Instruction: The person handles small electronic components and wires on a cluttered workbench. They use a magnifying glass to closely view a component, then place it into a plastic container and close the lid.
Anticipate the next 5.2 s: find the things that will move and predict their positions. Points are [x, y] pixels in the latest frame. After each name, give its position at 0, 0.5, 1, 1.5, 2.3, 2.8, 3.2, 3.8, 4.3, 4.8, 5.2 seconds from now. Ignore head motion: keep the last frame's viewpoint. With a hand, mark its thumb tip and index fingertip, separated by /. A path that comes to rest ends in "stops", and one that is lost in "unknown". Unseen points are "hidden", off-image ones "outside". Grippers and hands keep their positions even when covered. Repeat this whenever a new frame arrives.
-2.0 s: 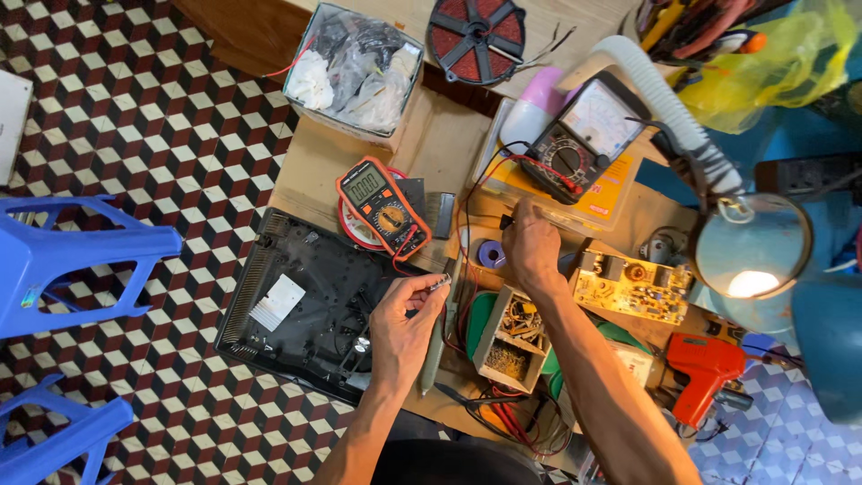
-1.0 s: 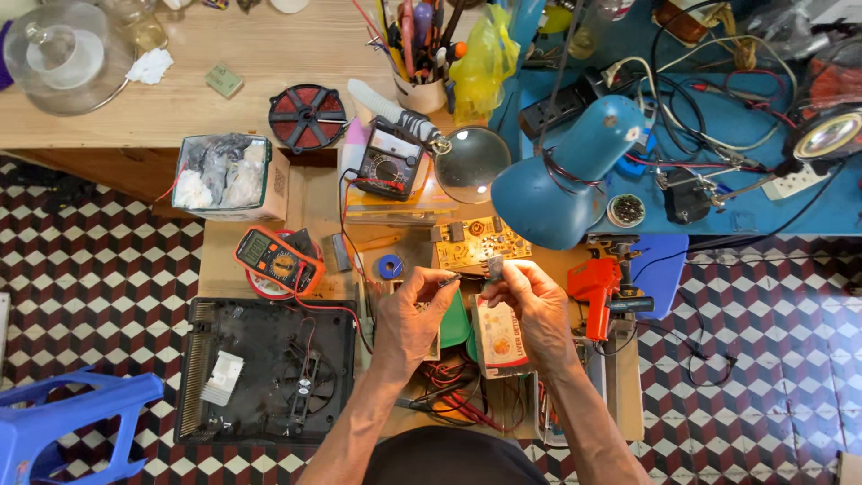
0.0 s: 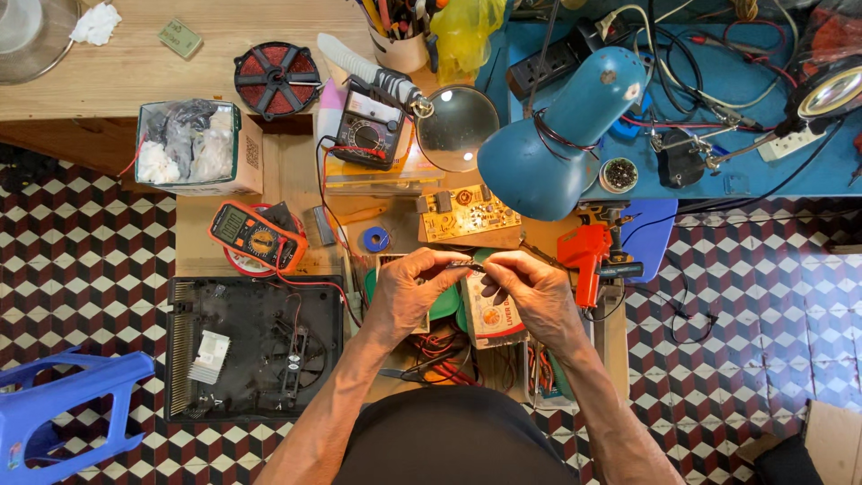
small black chip with metal pins: [461, 264] [454, 277] [455, 290] [460, 297] [464, 273] [460, 268] [462, 265] stops
small black chip with metal pins: [480, 267] [471, 281] [468, 290] [472, 295] [480, 262] [487, 265] [479, 264] [482, 260] stops
left hand: [461, 275]/[463, 258] [452, 275]/[460, 286] [448, 283]/[450, 300] [452, 287]/[455, 299] [457, 281]/[467, 280] [451, 272]/[464, 273] [447, 264]/[461, 270] [465, 267]/[475, 276] [457, 260]/[473, 271] [469, 266]/[479, 270] [474, 272]/[478, 262]
right hand: [493, 270]/[486, 264] [484, 274]/[478, 278] [474, 276]/[478, 289] [474, 283]/[482, 290] [492, 262]/[486, 246] [499, 267]/[498, 266] [496, 267]/[493, 269] [500, 264]/[497, 263] [500, 265]/[499, 266] [498, 267]/[495, 264] [510, 265]/[499, 254]

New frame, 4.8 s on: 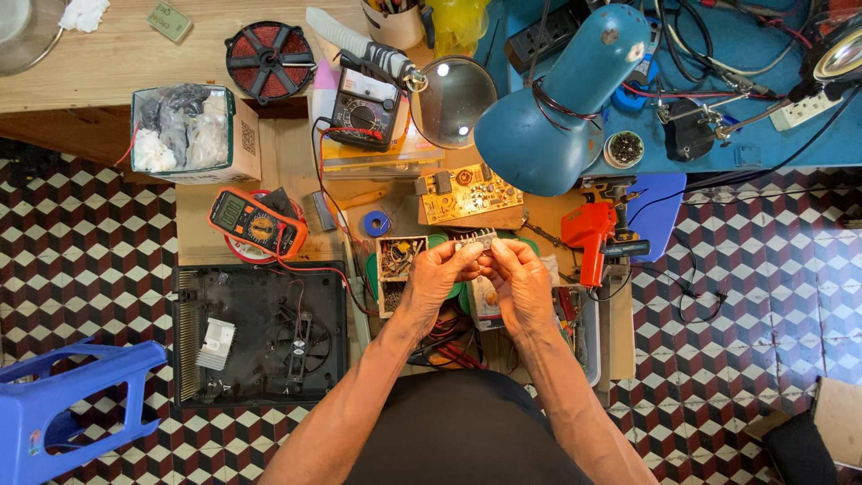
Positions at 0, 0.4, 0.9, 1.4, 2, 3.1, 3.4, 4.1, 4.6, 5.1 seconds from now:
small black chip with metal pins: [467, 244] [467, 242] [475, 248] [474, 249] [476, 252] [455, 259] [460, 260] [471, 250] [475, 216] [472, 210]
small black chip with metal pins: [485, 241] [491, 239] [491, 244] [488, 246] [489, 251] [496, 281] [501, 278] [485, 257] [491, 207] [490, 193]
left hand: [471, 247]/[483, 252] [477, 253]/[480, 243] [479, 266]/[483, 244] [479, 268]/[482, 247] [476, 271]/[478, 248] [456, 265]/[464, 239] [462, 266]/[466, 251] [459, 249]/[467, 241] [462, 213]/[472, 203] [457, 208]/[467, 198]
right hand: [503, 247]/[500, 245] [514, 245]/[503, 234] [510, 251]/[498, 236] [509, 254]/[494, 232] [512, 254]/[496, 236] [514, 273]/[504, 261] [519, 271]/[511, 261] [499, 247]/[489, 246] [509, 210]/[498, 200] [511, 200]/[501, 192]

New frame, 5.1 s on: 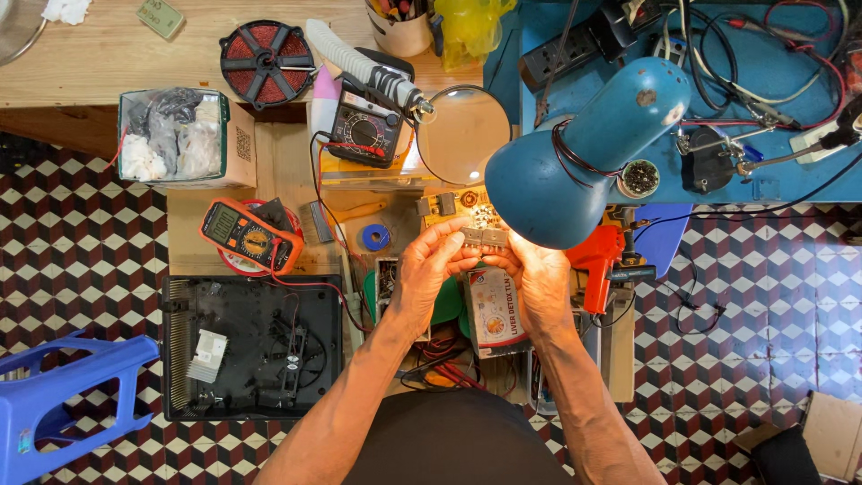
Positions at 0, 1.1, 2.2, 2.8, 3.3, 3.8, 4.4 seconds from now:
small black chip with metal pins: [473, 237] [472, 236] [470, 239] [433, 264] [405, 290] [412, 273] [457, 267]
small black chip with metal pins: [494, 238] [494, 239] [492, 245] [519, 292] [522, 299] stops
black magnifying glass with clip stand: [851, 128] [851, 128] [851, 128] [851, 128] [851, 128] [851, 128] outside
left hand: [458, 236]/[468, 223] [455, 235]/[469, 220] [453, 239]/[467, 224] [431, 269]/[434, 256] [399, 289]/[404, 274] [403, 274]/[406, 264] [449, 276]/[454, 255]
right hand: [516, 231]/[504, 220] [514, 234]/[501, 222] [514, 240]/[503, 227] [520, 276]/[511, 269] [539, 300]/[533, 292] [784, 164]/[805, 156] outside

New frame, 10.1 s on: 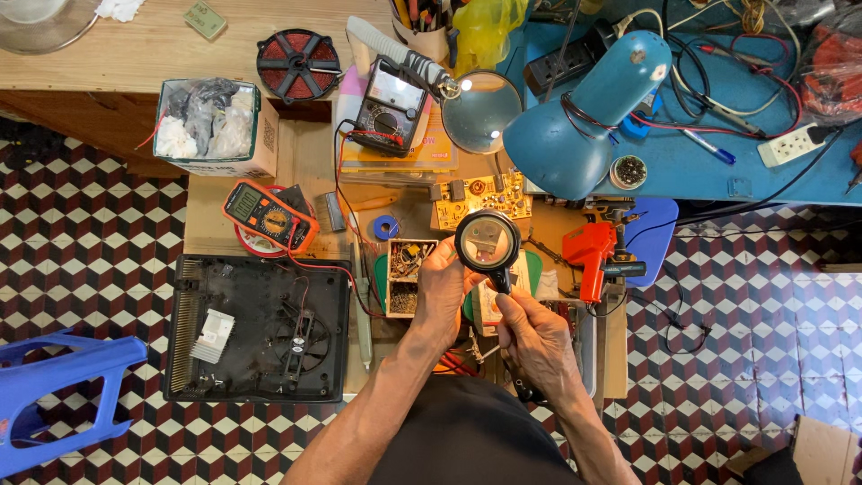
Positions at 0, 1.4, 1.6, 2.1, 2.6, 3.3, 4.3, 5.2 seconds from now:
small black chip with metal pins: [483, 238] [485, 238] [484, 238] [483, 237] [484, 237] [482, 237] [453, 250] [493, 280]
black magnifying glass with clip stand: [488, 242] [486, 241] [486, 241] [484, 241] [485, 241] [485, 241] [567, 245] [579, 291]
left hand: [478, 246]/[478, 236] [477, 245]/[478, 235] [481, 247]/[478, 236] [479, 246]/[477, 235] [479, 246]/[478, 236] [478, 245]/[479, 238] [441, 252]/[458, 239] [499, 289]/[497, 271]
right hand: [505, 302]/[490, 303] [506, 301]/[489, 303] [505, 302]/[488, 302] [504, 302]/[488, 300] [504, 301]/[488, 301] [504, 301]/[488, 300] [571, 301]/[551, 298] [578, 342]/[558, 333]

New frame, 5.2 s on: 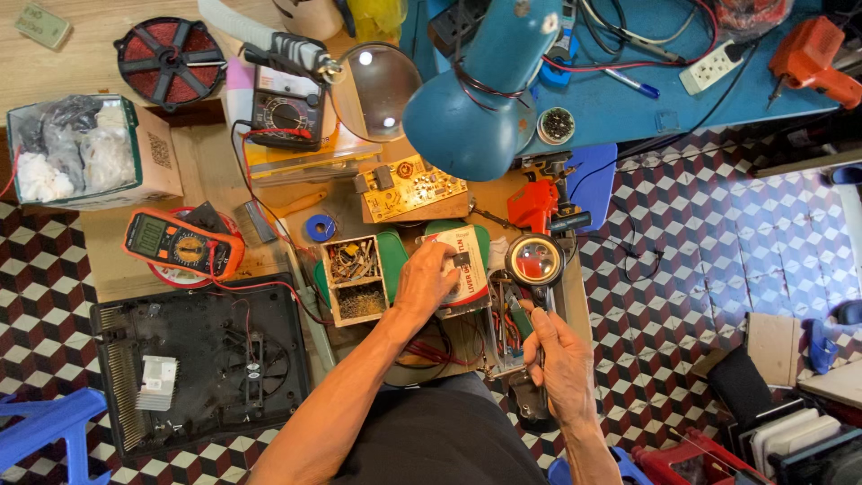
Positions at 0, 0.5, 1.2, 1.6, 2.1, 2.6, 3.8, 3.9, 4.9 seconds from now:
small black chip with metal pins: [448, 263] [461, 268] [456, 261] [449, 230] [427, 215] [434, 222] [442, 220] [441, 218] [432, 214]
small black chip with metal pins: [462, 260] [476, 264] [459, 252] [452, 225] [435, 214] [442, 222] [454, 224] [450, 222] [442, 212]
black magnifying glass with clip stand: [533, 261] [549, 275] [528, 267] [529, 241] [521, 233] [485, 220] [451, 213] [448, 213] [440, 213]
left hand: [456, 270]/[450, 253] [480, 276]/[469, 257] [451, 257]/[466, 236] [443, 239]/[455, 213] [430, 229]/[437, 203] [441, 231]/[440, 211] [439, 223]/[441, 214] [440, 225]/[438, 210] [425, 223]/[425, 196]
right hand: [540, 315]/[520, 307] [547, 331]/[529, 319] [532, 320]/[512, 311] [536, 294]/[513, 289] [531, 292]/[506, 287] [503, 289]/[480, 275] [470, 279]/[455, 258] [470, 278]/[455, 257] [467, 277]/[452, 281]

